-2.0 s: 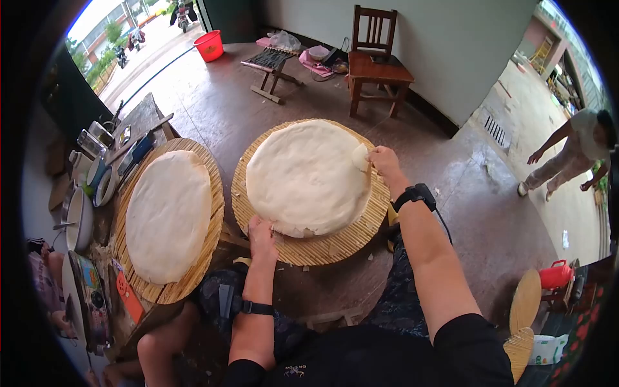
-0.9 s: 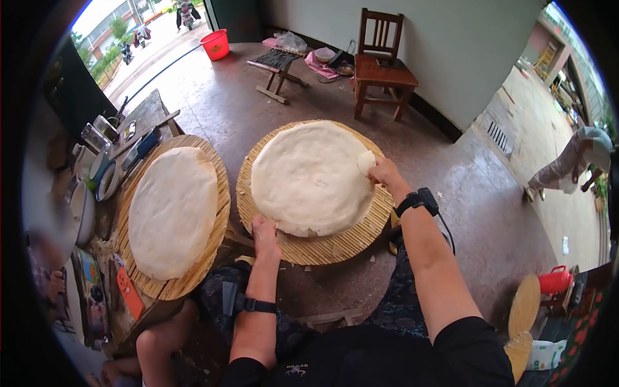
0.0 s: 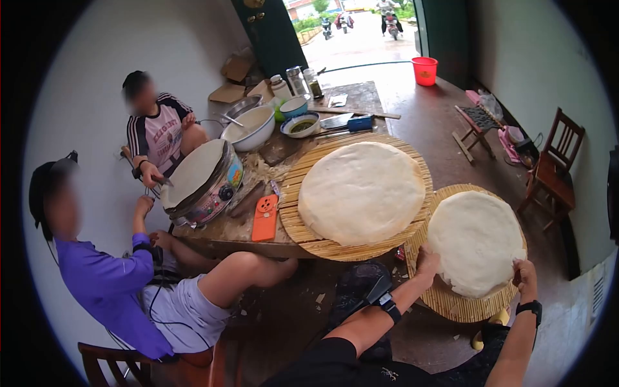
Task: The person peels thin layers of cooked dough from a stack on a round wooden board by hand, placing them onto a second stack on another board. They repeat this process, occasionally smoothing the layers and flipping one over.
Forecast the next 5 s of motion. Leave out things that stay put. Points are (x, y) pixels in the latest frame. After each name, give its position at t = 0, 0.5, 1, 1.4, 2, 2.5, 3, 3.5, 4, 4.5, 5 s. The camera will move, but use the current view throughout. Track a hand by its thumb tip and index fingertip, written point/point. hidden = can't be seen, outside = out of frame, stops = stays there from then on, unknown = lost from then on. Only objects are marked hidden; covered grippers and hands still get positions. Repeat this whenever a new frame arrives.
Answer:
thin round dough sheet with torn edge: (475, 242) (476, 242) (479, 241) (478, 241) (478, 236) (486, 224) (403, 179) (360, 191) stops
left hand: (434, 256)/(433, 245) (435, 255)/(433, 242) (434, 253)/(431, 250) (435, 245)/(433, 245) (448, 225)/(445, 221) (470, 198)/(468, 190) (339, 183)/(339, 174) (306, 211)/(304, 204) stops
right hand: (515, 260)/(513, 256) (515, 259)/(513, 254) (522, 246)/(519, 239) (521, 248)/(518, 242) (514, 254)/(512, 250) (521, 244)/(518, 238) (466, 187)/(460, 179) (406, 185)/(405, 180) (412, 184)/(413, 180) (431, 192)/(432, 188) (453, 274)/(452, 268)

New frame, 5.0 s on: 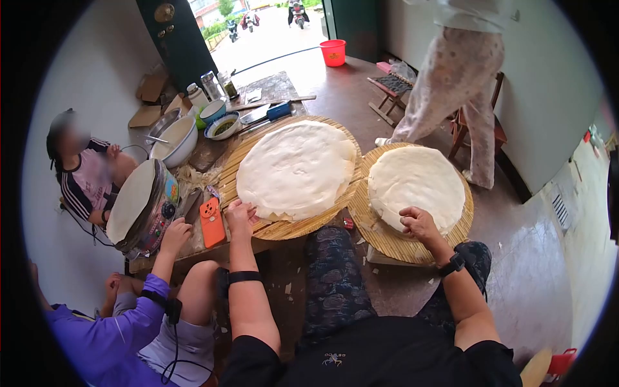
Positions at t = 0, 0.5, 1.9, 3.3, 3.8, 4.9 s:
left hand: (248, 201)/(247, 196) (249, 201)/(244, 198) (259, 197)/(254, 188) (389, 279)/(391, 274) stops
right hand: (403, 219)/(401, 214) (411, 233)/(408, 229) (411, 236)/(410, 232) (417, 239)/(415, 236) stops

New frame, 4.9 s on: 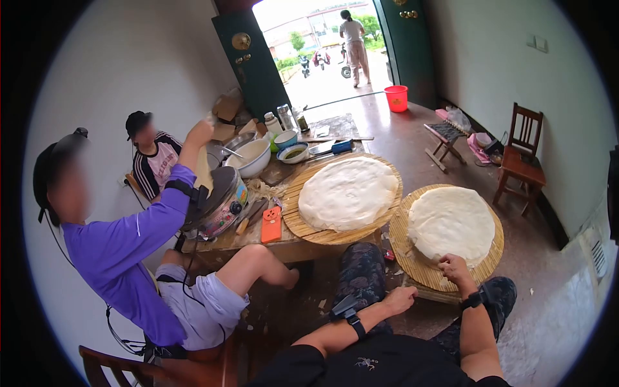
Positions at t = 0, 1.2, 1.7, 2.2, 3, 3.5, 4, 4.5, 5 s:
thin round dough sheet with browned edge: (203, 169) (203, 169) (203, 169) (338, 184) (357, 186) (357, 188) (355, 189) stops
left hand: (412, 299)/(415, 294) (356, 237)/(356, 231) (302, 221)/(298, 217) (302, 214)/(297, 211) (312, 213)/(312, 208) (311, 213)/(311, 210) (313, 214)/(312, 211) (314, 214)/(312, 212) (315, 216)/(304, 208)

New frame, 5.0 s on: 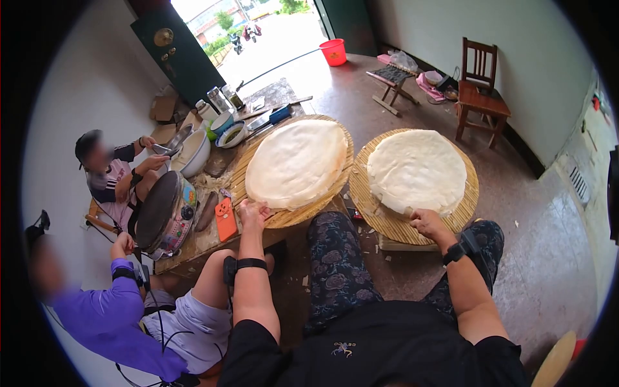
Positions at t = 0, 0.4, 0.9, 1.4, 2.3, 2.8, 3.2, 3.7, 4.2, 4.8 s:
left hand: (264, 200)/(251, 195) (265, 202)/(248, 196) (268, 202)/(252, 195) (300, 195)/(294, 183) (381, 187)/(377, 180) (388, 203)/(382, 199) (385, 202)/(378, 200) (392, 191)/(387, 188) (396, 187)/(391, 181) (398, 188)/(397, 190)
right hand: (412, 224)/(413, 220) (413, 224)/(413, 221) (415, 222)/(415, 218) (413, 222)/(414, 219) (444, 210)/(443, 207) (468, 185)/(468, 184) (461, 190)/(463, 189) (464, 189)/(465, 191) (465, 174)/(462, 180) (467, 164)/(466, 161)

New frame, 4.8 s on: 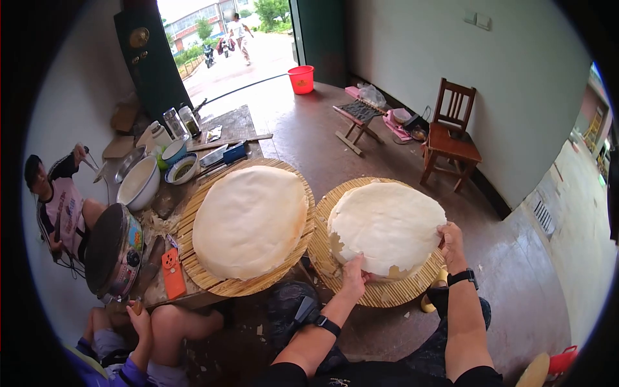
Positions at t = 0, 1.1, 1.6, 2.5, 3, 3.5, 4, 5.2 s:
thin round dough sheet with ragged edge: (386, 227) (397, 188) (271, 189) (252, 218) (249, 218) stops
left hand: (362, 254)/(362, 254) (357, 240)/(357, 226) (218, 246)/(216, 233) (208, 253)/(205, 243) (207, 252)/(205, 246) (208, 252)/(201, 242) (211, 255)/(205, 248) (310, 217)/(300, 200)
right hand: (439, 227)/(438, 222) (434, 179)/(431, 164) (325, 182)/(323, 169) (313, 238)/(311, 234) (356, 294)/(353, 291) (364, 296)/(361, 293) (369, 295)/(366, 291) (378, 292)/(375, 286)

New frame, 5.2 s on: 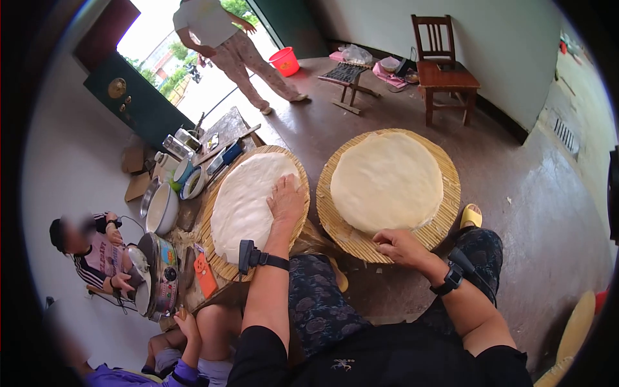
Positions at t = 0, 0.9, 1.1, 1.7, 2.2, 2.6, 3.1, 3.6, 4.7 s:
thin round yellowish dough sheet: (387, 182) (387, 182) (387, 182) (387, 182) (386, 181) (386, 178) (388, 179) (328, 164) (260, 204)
left hand: (302, 188)/(290, 176) (349, 217)/(345, 207) (352, 219)/(344, 208) (347, 223)/(349, 215) (350, 213)/(345, 209) (354, 209)/(351, 204) (361, 208)/(353, 198) (280, 216)/(274, 204) (225, 251)/(225, 248)
right hand: (380, 248)/(377, 242) (402, 219)/(403, 214) (434, 182)/(434, 181) (438, 197)/(440, 196) (438, 197)/(441, 196) (437, 185)/(434, 189) (430, 184)/(429, 174) (367, 167)/(363, 152) (325, 225)/(323, 219)

